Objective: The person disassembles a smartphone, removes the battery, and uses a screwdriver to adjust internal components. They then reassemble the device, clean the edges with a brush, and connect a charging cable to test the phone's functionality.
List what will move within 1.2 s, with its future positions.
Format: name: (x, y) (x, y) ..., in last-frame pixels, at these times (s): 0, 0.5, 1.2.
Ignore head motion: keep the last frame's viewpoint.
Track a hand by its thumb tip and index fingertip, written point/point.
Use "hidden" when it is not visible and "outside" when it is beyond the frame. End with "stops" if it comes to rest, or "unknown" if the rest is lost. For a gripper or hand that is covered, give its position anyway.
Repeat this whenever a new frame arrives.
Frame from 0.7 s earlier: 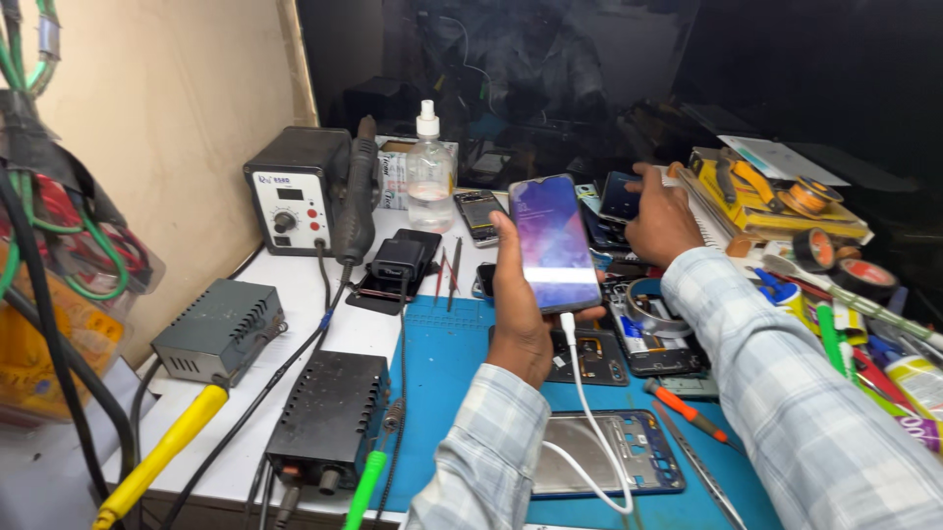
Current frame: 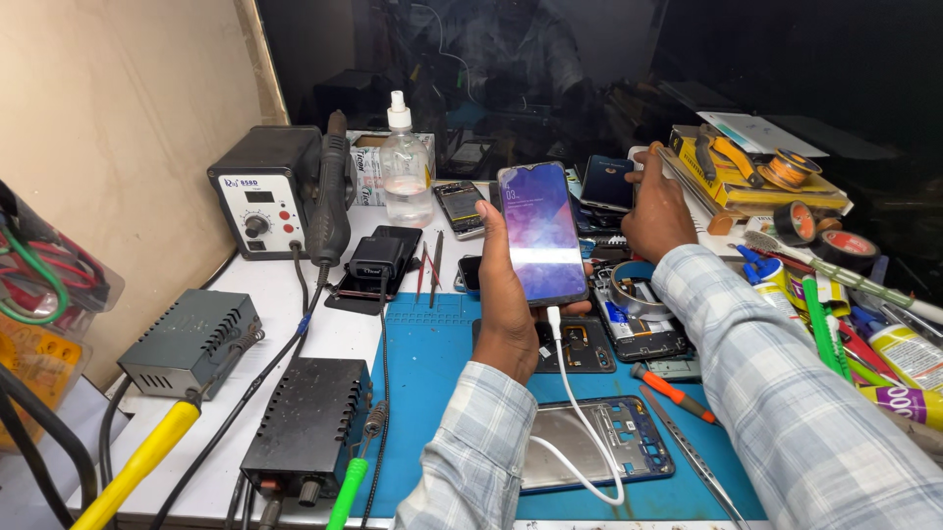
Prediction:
left hand: (481, 207)/(551, 214) (482, 208)/(558, 219) (496, 211)/(573, 228)

